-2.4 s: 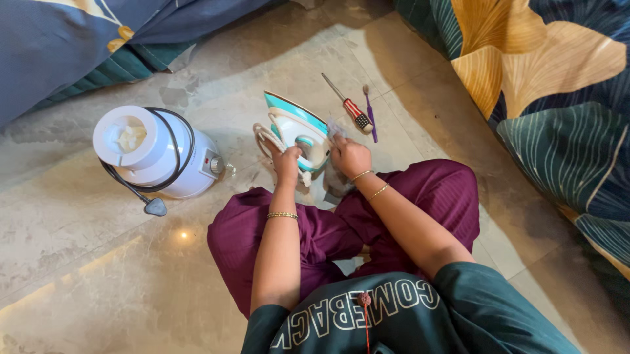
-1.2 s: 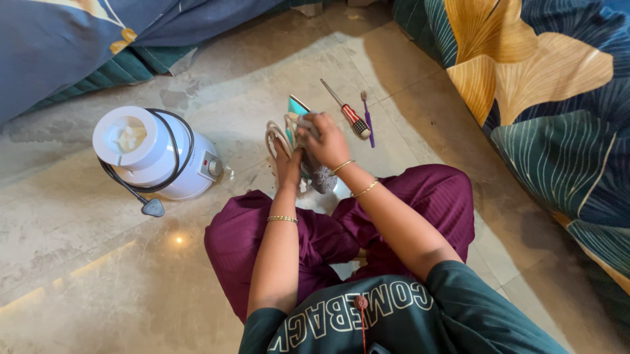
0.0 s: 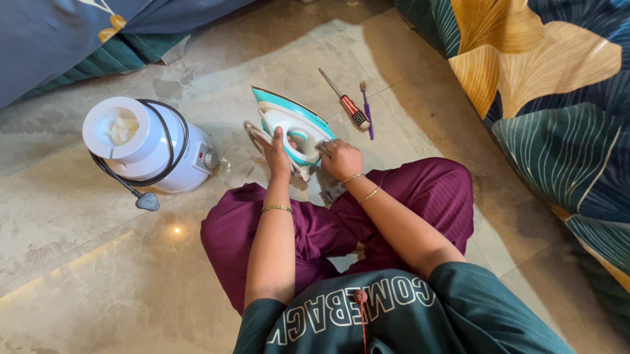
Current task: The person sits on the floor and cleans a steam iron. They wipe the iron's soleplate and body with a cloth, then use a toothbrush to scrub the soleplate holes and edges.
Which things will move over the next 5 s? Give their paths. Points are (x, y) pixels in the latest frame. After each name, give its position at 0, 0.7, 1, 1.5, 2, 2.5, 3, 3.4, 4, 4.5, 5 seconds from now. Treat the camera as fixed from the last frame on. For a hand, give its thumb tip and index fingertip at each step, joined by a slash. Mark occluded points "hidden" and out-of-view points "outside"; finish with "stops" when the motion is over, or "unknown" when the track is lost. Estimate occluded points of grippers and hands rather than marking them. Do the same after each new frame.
white and teal steam iron with cord: (292, 126) (302, 122) (304, 122) (308, 125) (308, 123) (311, 113) (301, 111) (296, 115) (290, 122) stops
grey cleaning cloth: (330, 179) (319, 181) (315, 182) (326, 173) (327, 136) (296, 120) (297, 117) (296, 125) (305, 138) (309, 144) (320, 148)
left hand: (278, 128)/(255, 125) (292, 131)/(268, 124) (294, 129)/(277, 121) (293, 129)/(287, 125) (303, 133)/(291, 122) (300, 135)/(292, 118) (298, 136)/(289, 120) (291, 143)/(272, 117) (284, 137)/(257, 120) (284, 137)/(262, 121) (284, 133)/(265, 127)
right hand: (321, 152)/(323, 147) (310, 158)/(314, 152) (310, 165)/(307, 153) (323, 156)/(325, 143) (330, 139)/(343, 112) (290, 140)/(288, 113) (296, 134)/(292, 110) (300, 139)/(300, 128) (313, 150)/(306, 128) (319, 155)/(315, 133) (323, 165)/(319, 141)

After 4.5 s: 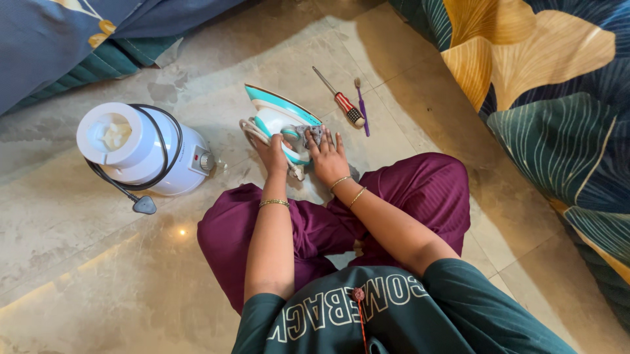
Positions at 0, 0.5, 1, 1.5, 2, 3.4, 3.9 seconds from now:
white and teal steam iron with cord: (282, 121) (281, 122) (279, 122) (277, 123) (289, 125) (295, 125) (297, 120)
grey cleaning cloth: (304, 141) (315, 145) (314, 160) (303, 155) (300, 181) (297, 172) (295, 174)
left hand: (278, 135)/(256, 120) (279, 131)/(260, 126) (274, 132)/(259, 127) (272, 134)/(255, 128) (284, 138)/(266, 125) (281, 141)/(278, 132) (283, 133)/(274, 123)
right hand: (314, 151)/(310, 130) (319, 162)/(314, 138) (315, 158)/(315, 143) (304, 165)/(297, 148) (295, 167)/(290, 161) (296, 153)/(288, 149) (293, 158)/(288, 157)

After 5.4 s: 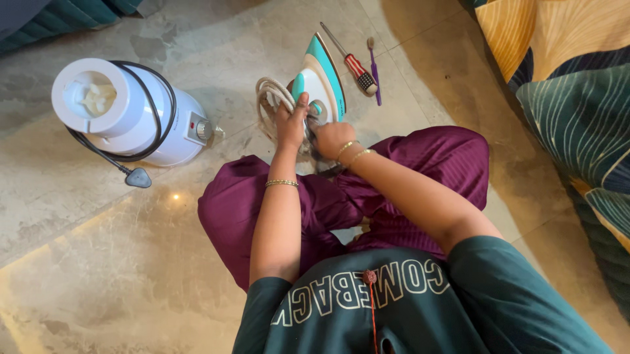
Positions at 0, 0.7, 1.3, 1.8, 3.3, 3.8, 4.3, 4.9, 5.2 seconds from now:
white and teal steam iron with cord: (318, 88) (322, 81) (320, 81) (322, 82) (311, 91) (314, 88) (323, 73) (311, 74) (324, 80)
grey cleaning cloth: (320, 149) (323, 154) (327, 156) (334, 148) (357, 129) (360, 123) (343, 93) (354, 99) (348, 125)
left hand: (305, 94)/(304, 91) (304, 90)/(300, 81) (303, 87)/(303, 86) (305, 87)/(306, 93) (289, 85)/(292, 96) (309, 90)/(298, 90) (326, 96)/(310, 83) (311, 91)/(299, 92) (325, 100)/(308, 91)
right hand: (317, 141)/(317, 131) (323, 132)/(313, 118) (325, 140)/(312, 116) (343, 144)/(324, 122) (370, 108)/(372, 103) (370, 102)/(373, 98) (330, 111)/(329, 100) (398, 74)/(412, 54) (335, 107)/(346, 70)

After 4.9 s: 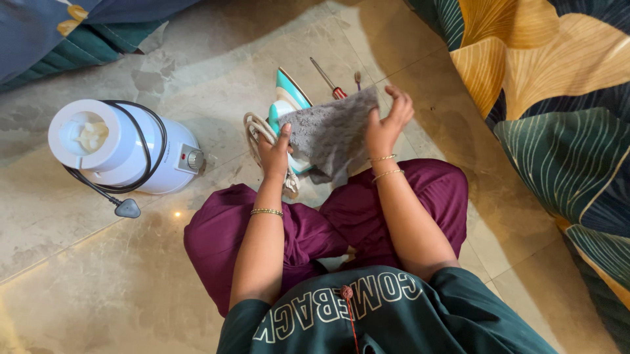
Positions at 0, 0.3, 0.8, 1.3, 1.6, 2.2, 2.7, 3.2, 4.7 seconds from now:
white and teal steam iron with cord: (288, 108) (301, 114) (300, 116) (298, 119) (302, 125) (295, 121) (292, 118) (293, 117) (281, 124)
grey cleaning cloth: (330, 133) (322, 158) (316, 162) (317, 161) (333, 155) (320, 152) (316, 159) (320, 167) (323, 182)
left hand: (288, 125)/(278, 124) (301, 133)/(287, 123) (296, 132)/(288, 129) (303, 137)/(289, 123) (301, 137)/(289, 126) (298, 132)/(286, 126) (297, 131)/(283, 120) (288, 124)/(277, 120) (264, 121)/(261, 122)
right hand: (371, 110)/(382, 92) (310, 141)/(317, 108) (318, 156)/(325, 145) (331, 157)/(336, 152) (352, 130)/(349, 123) (307, 122)/(301, 99) (298, 116)/(288, 95) (302, 135)/(295, 107) (324, 173)/(318, 150)

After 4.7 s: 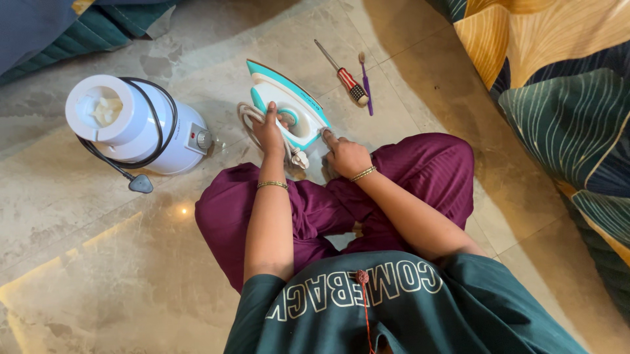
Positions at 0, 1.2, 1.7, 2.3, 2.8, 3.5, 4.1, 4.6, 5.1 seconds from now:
white and teal steam iron with cord: (288, 106) (291, 102) (291, 104) (314, 108) (312, 106) (310, 101) (319, 111) (323, 112) (306, 113)
grey cleaning cloth: (330, 163) (317, 167) (315, 166) (314, 168) (317, 164) (321, 160) (321, 163) (320, 157) (327, 165)
left hand: (272, 103)/(268, 105) (282, 106)/(278, 109) (282, 107)/(278, 110) (314, 123)/(298, 103) (314, 126)/(294, 104) (305, 127)/(296, 108) (304, 128)/(310, 116) (278, 123)/(287, 123) (268, 128)/(272, 129)
right hand: (331, 154)/(325, 131) (324, 151)/(309, 131) (325, 156)/(308, 136) (311, 152)/(303, 146) (318, 148)/(311, 138) (315, 133)/(311, 130) (311, 133)/(310, 129) (326, 113)/(325, 115) (325, 125)/(315, 119)

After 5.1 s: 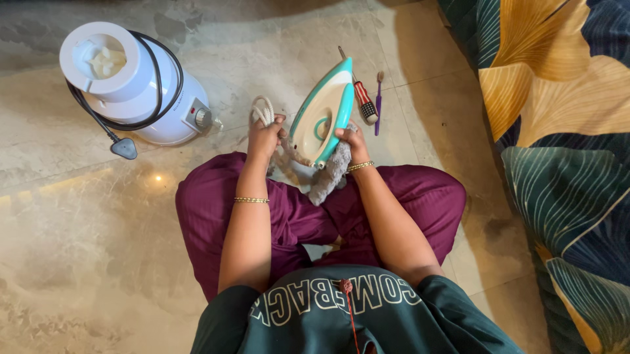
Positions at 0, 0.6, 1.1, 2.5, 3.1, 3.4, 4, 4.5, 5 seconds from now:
grey cleaning cloth: (332, 171) (333, 176) (332, 171) (320, 158) (318, 139) (321, 127) (319, 128) (317, 134) (316, 150)
left hand: (281, 119)/(284, 120) (299, 118)/(301, 115) (311, 121)/(301, 106) (312, 124)/(292, 100) (316, 123)/(298, 101) (313, 125)/(299, 101) (315, 119)/(299, 99) (315, 121)/(302, 100) (315, 124)/(297, 102)
right hand: (340, 131)/(332, 122) (327, 149)/(322, 134) (327, 144)/(324, 126) (325, 139)/(332, 114) (316, 141)/(328, 113) (317, 136)/(331, 110) (316, 136)/(331, 105) (315, 138)/(330, 109) (320, 146)/(332, 111)

